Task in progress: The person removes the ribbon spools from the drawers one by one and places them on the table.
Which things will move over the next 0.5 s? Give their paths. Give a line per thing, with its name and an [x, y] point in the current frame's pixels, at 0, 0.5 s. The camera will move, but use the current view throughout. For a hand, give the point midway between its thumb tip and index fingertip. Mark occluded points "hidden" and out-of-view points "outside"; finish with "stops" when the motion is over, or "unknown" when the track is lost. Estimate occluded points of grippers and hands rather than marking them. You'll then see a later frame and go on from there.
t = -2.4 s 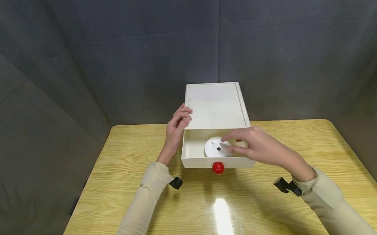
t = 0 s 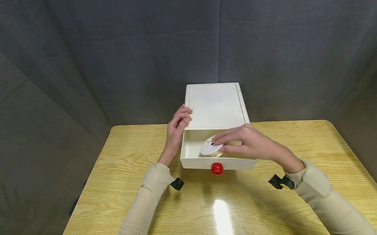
white ribbon spool: [213, 146] [218, 140]
right hand: [217, 146] [225, 139]

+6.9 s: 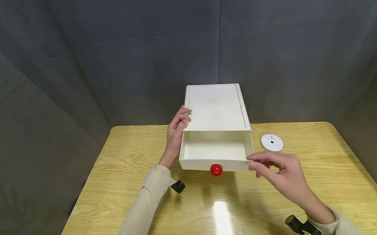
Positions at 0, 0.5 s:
right hand: [247, 159] [226, 174]

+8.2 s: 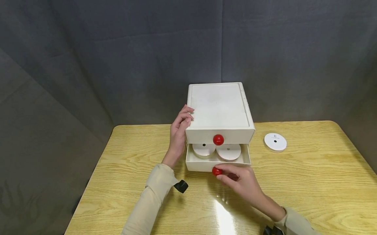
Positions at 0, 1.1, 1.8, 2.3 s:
white drawer with red knob: [218, 163] [220, 172] stops
white ribbon spool: [204, 147] [205, 155] stops
right hand: [216, 169] [218, 180] [220, 180] [222, 164]

